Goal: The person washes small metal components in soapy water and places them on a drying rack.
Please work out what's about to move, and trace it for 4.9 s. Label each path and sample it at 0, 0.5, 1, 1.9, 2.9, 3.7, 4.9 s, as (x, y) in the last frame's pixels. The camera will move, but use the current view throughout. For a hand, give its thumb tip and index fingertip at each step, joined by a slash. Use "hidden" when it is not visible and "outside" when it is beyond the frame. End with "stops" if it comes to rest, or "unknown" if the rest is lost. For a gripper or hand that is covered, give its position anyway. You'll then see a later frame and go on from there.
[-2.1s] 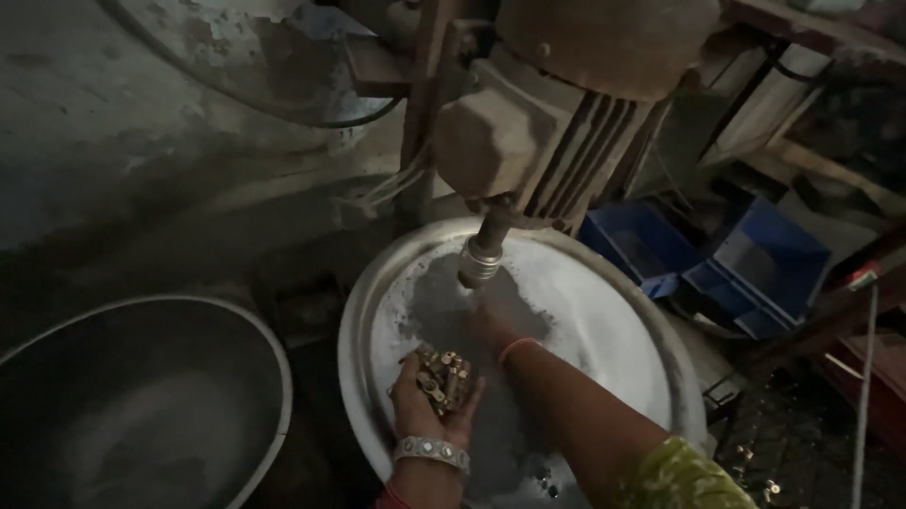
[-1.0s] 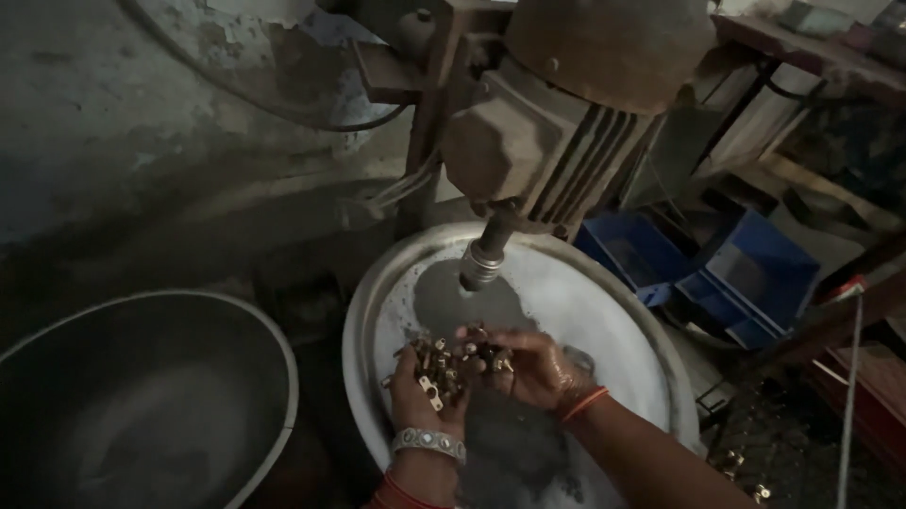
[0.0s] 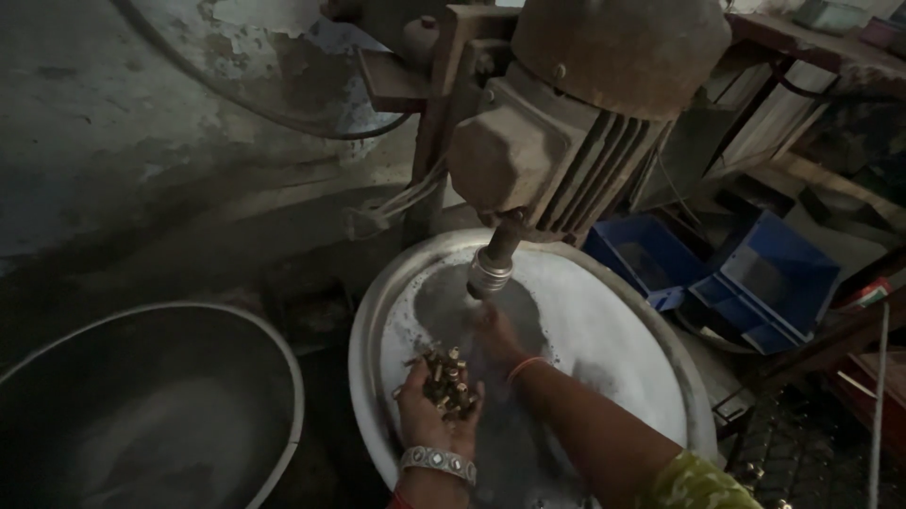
handful of small brass parts: (447, 382) (458, 378) (460, 379) (459, 387) (477, 375) (478, 399) (467, 405)
left hand: (417, 363)/(432, 359) (430, 356)/(438, 350) (428, 349)/(443, 345) (430, 355)/(440, 356) (458, 353)/(469, 346) (459, 356)/(472, 355) (424, 356)/(461, 374)
right hand: (473, 310)/(472, 312) (476, 324)/(469, 321) (475, 367)/(475, 349) (472, 305)/(473, 293) (483, 376)/(461, 345) (477, 352)/(468, 350) (473, 326)/(476, 317)

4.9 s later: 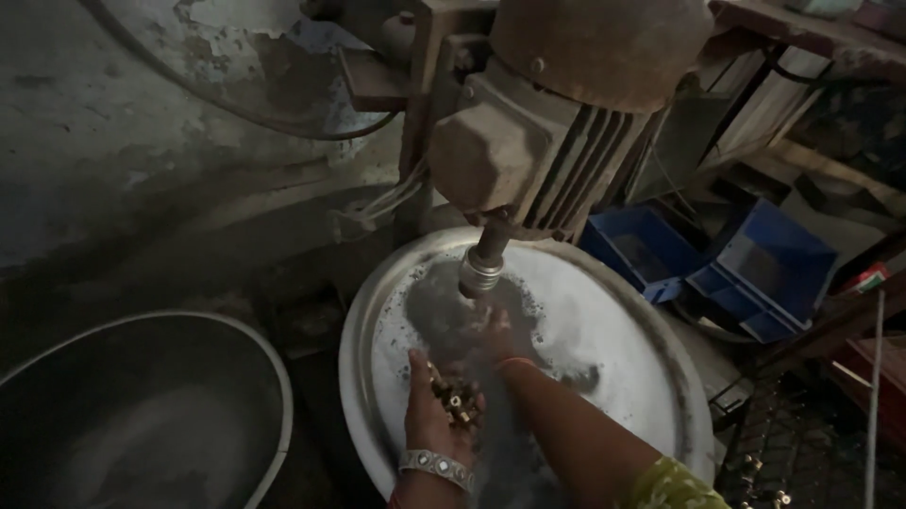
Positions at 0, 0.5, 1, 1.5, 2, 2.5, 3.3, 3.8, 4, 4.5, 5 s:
handful of small brass parts: (456, 399) (453, 392) (475, 397) (462, 371) (465, 383) (465, 404) (469, 422) (559, 389) (743, 434) outside outside
left hand: (412, 352)/(450, 368) (415, 356)/(444, 345) (436, 355)/(465, 347) (445, 347)/(437, 341) (441, 347)/(448, 336) (446, 378)/(447, 368) (442, 377)/(458, 387) (547, 356)/(513, 336) (796, 429)/(731, 374) outside outside
right hand: (466, 320)/(469, 312) (472, 339)/(478, 336) (480, 395)/(460, 372) (447, 346)/(439, 348) (452, 342)/(444, 346) (479, 318)/(477, 314) (484, 303)/(467, 303) (549, 340)/(544, 355) (764, 403)/(716, 405) outside outside

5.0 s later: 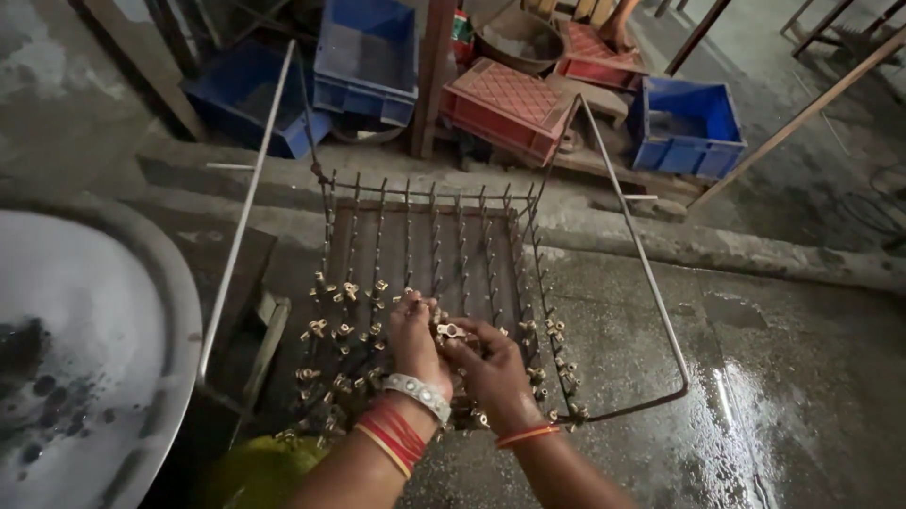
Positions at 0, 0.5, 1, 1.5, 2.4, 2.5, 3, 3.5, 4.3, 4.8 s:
handful of small brass parts: (442, 327) (420, 284) (444, 277) (443, 285) (435, 279) (429, 284) (430, 278) (444, 290) (451, 345) (410, 316)
left hand: (424, 301)/(421, 293) (441, 282)/(430, 273) (445, 280)/(443, 272) (452, 292)/(440, 278) (433, 265)/(441, 269) (423, 267)/(431, 269) (438, 285)/(441, 282) (442, 285)/(448, 282) (460, 337)/(477, 329) (399, 302)/(415, 303)
right hand: (449, 344)/(446, 323) (488, 276)/(495, 270) (535, 274)/(528, 270) (518, 279)/(525, 267) (551, 288)/(549, 277) (551, 294)/(554, 280) (550, 284)/(552, 277) (545, 279)/(557, 274) (464, 340)/(458, 318) (549, 295)/(548, 282)

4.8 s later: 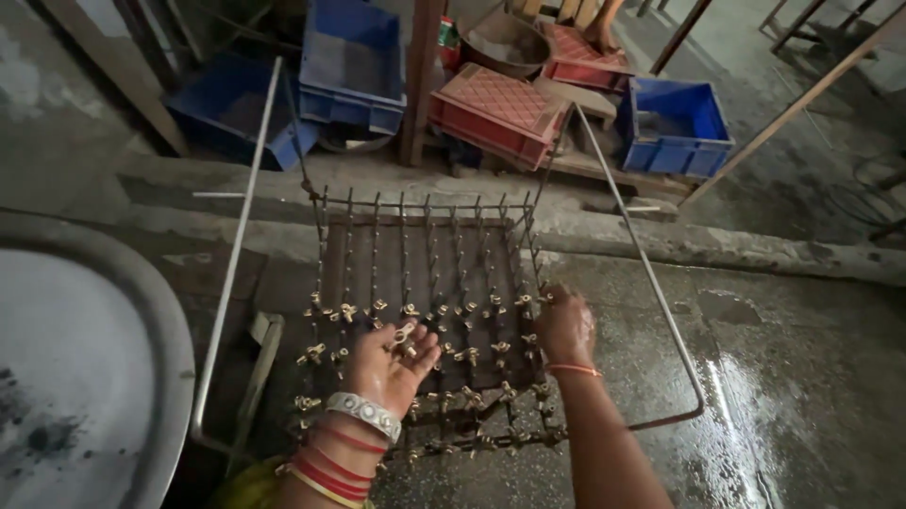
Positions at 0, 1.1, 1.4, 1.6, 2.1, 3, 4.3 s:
left hand: (393, 325)/(409, 326) (263, 359)/(316, 332) outside outside outside (78, 436)/(88, 425) outside
right hand: (547, 307)/(546, 293) (547, 253)/(552, 257) (536, 265)/(538, 248) (394, 236)/(400, 232) outside/(47, 481) (144, 415)/(108, 406) outside

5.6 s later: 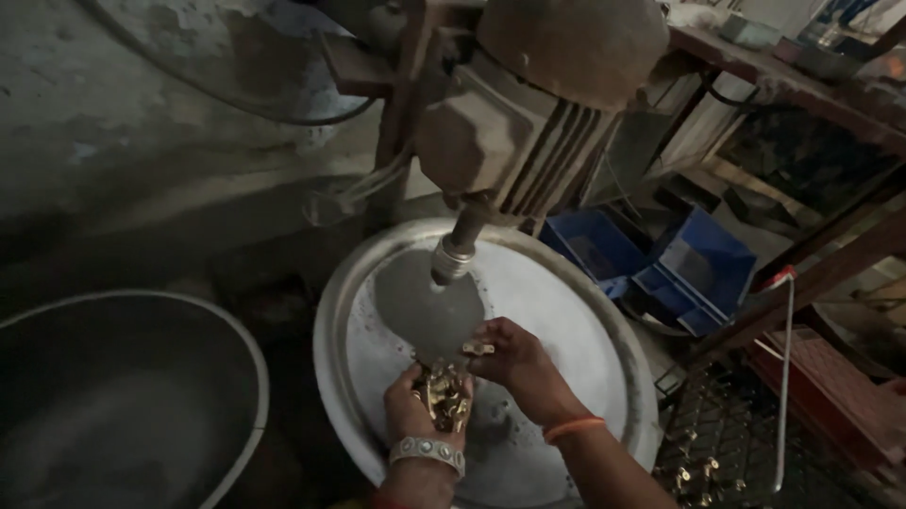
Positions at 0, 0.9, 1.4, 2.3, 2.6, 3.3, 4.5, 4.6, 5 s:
handful of small brass parts: (443, 397) (436, 387) (442, 385) (428, 386) (432, 387) (421, 383) (418, 375) stops
left hand: (414, 364)/(431, 358) (406, 354)/(423, 354) (415, 353)/(434, 350) (400, 354)/(415, 356) (399, 358)/(417, 357) (390, 356)/(414, 349) (398, 345)/(406, 351) (395, 343)/(405, 350) (389, 344)/(403, 347)
right hand: (481, 348)/(477, 335) (435, 296)/(441, 284) (440, 318)/(423, 313) (431, 313)/(432, 306) (432, 310)/(436, 300) (436, 319)/(436, 308) (437, 312)/(438, 308) (443, 317)/(444, 303) (442, 291)/(434, 278)

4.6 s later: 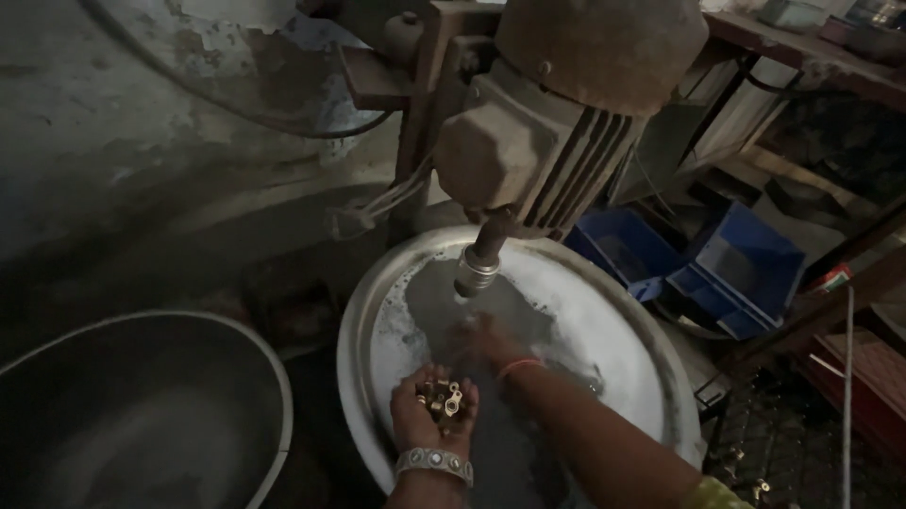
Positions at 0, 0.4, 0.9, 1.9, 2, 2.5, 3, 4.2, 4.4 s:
handful of small brass parts: (440, 399) (440, 398) (444, 394) (459, 387) (463, 385) (443, 410) (449, 400) (433, 397) (445, 401)
left hand: (420, 364)/(430, 372) (414, 366)/(429, 368) (416, 366)/(440, 358) (440, 356)/(439, 354) (445, 355)/(443, 353) (412, 375)/(429, 368) (419, 371)/(436, 362) (409, 364)/(429, 357) (428, 348)/(436, 363)
right hand: (467, 329)/(468, 313) (465, 301)/(457, 287) (461, 312)/(471, 294) (457, 381)/(442, 368) (453, 385)/(444, 374) (458, 338)/(458, 331) (460, 307)/(462, 298) (478, 396)/(470, 381) (531, 361)/(533, 350)

